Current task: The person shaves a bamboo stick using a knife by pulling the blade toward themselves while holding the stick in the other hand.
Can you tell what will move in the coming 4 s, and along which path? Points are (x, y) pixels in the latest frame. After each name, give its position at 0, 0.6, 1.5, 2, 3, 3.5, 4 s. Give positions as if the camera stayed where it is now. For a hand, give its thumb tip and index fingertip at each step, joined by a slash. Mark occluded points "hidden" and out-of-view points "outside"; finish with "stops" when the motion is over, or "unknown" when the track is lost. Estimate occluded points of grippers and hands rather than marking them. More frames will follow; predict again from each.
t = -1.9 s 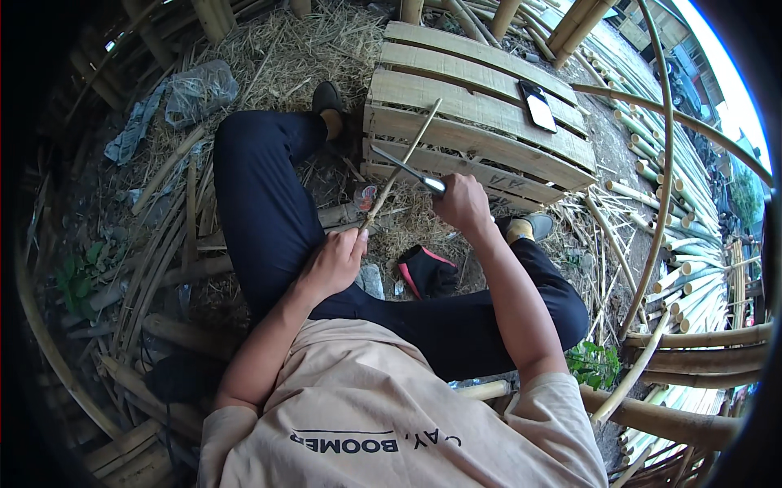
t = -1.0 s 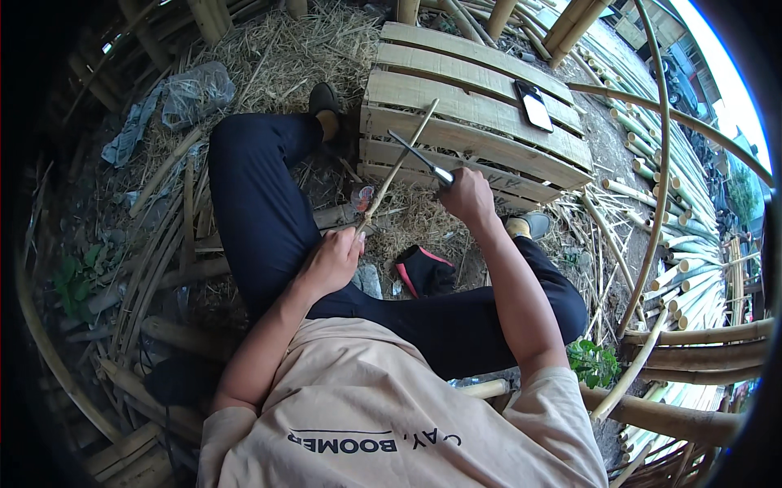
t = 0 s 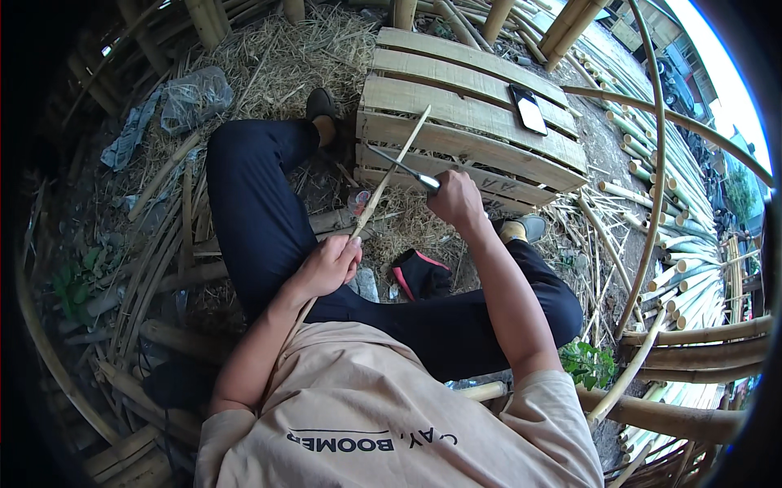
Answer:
metal knife: (420, 178) (416, 179) (411, 182) (424, 174) (406, 182) (405, 176) (402, 166)
right hand: (437, 194)/(436, 189) (433, 200)/(436, 194) (434, 203)/(434, 195) (441, 193)/(443, 188) (432, 200)/(434, 194) (432, 196)/(436, 188) (411, 185)/(427, 175)

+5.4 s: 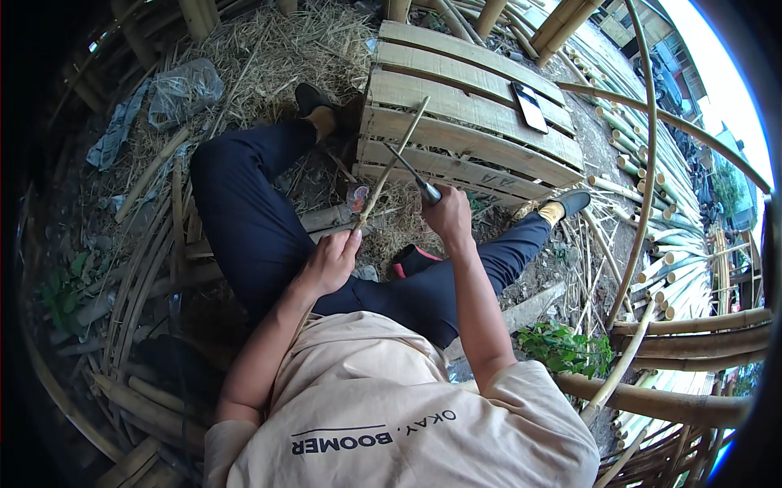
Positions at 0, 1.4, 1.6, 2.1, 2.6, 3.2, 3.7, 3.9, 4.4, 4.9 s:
thin bamboo stick: (378, 189) (377, 182) (375, 186) (360, 170) (356, 176) (354, 180) (360, 179) (374, 175) stops
metal knife: (420, 183) (412, 162) (411, 162) (396, 152) (392, 159) (399, 154) (400, 155) (420, 149) (410, 159) (416, 143)
left hand: (359, 232)/(350, 248) (358, 230)/(351, 244) (355, 232)/(348, 246) (344, 218)/(336, 228) (339, 223)/(331, 234) (338, 225)/(330, 239) (346, 227)/(339, 239) stops
right hand: (427, 198)/(430, 196) (421, 181)/(426, 174) (416, 188)/(427, 180) (401, 162)/(410, 162) (403, 169)/(405, 166) (402, 168)/(408, 166) (414, 167)/(414, 162) (419, 161)/(426, 162) (412, 165)/(422, 167) (417, 161)/(427, 164)

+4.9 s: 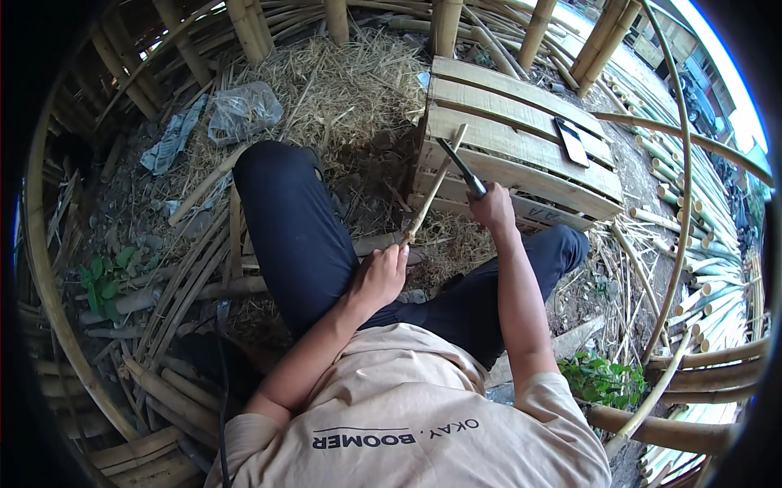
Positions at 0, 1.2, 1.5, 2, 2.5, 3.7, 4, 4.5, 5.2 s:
metal knife: (469, 177) (450, 195) (450, 197) (451, 188) (460, 181) (448, 192) (449, 187) (452, 193) (461, 192)

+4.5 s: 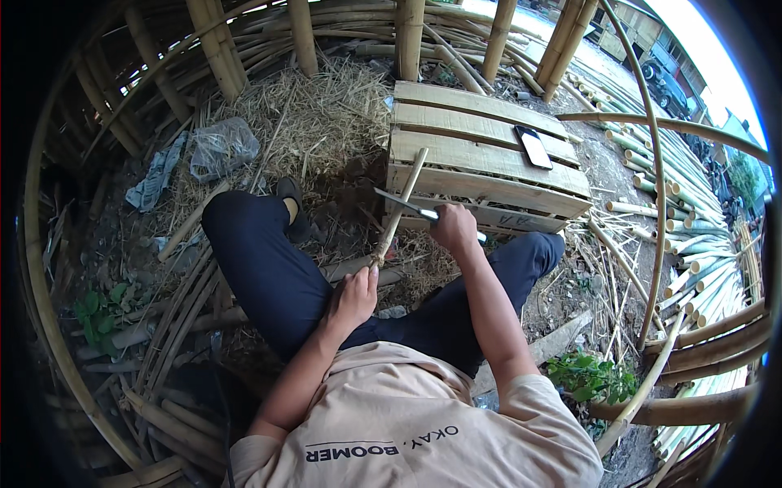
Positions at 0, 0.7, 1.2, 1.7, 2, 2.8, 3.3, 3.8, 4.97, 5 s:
metal knife: (420, 211) (429, 209) (412, 228) (424, 207) (411, 230) (424, 221) (428, 207) stops
right hand: (438, 224)/(437, 218) (442, 221)/(440, 219) (429, 235)/(425, 229) (431, 224)/(431, 219) (427, 239)/(427, 233) (435, 231)/(432, 226) (436, 220)/(434, 217) stops

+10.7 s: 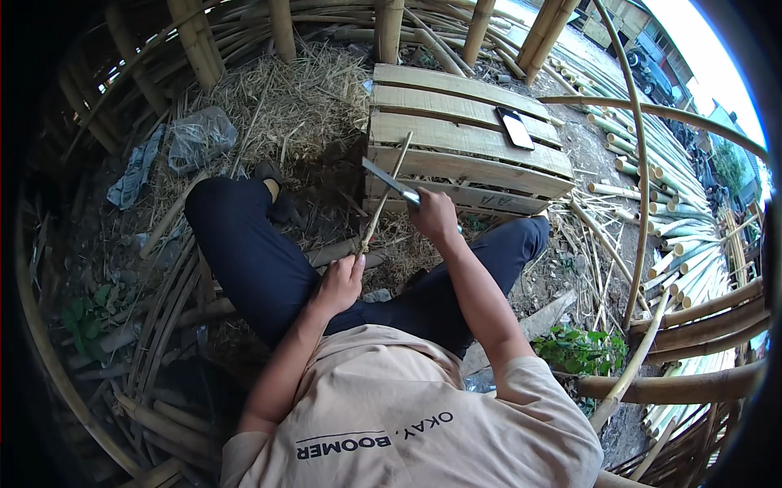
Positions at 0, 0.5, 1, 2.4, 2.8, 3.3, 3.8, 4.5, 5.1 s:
metal knife: (406, 192) (420, 183) (412, 184) (403, 191) (405, 193) (408, 180) (422, 169) (414, 174) (421, 164)
right hand: (413, 203)/(415, 197) (425, 195)/(425, 191) (419, 196)/(422, 193) (419, 203)/(418, 199) (420, 203)/(418, 198) (423, 193)/(422, 190) (435, 188)/(433, 184) (442, 181)/(439, 179) (443, 174)/(441, 170)

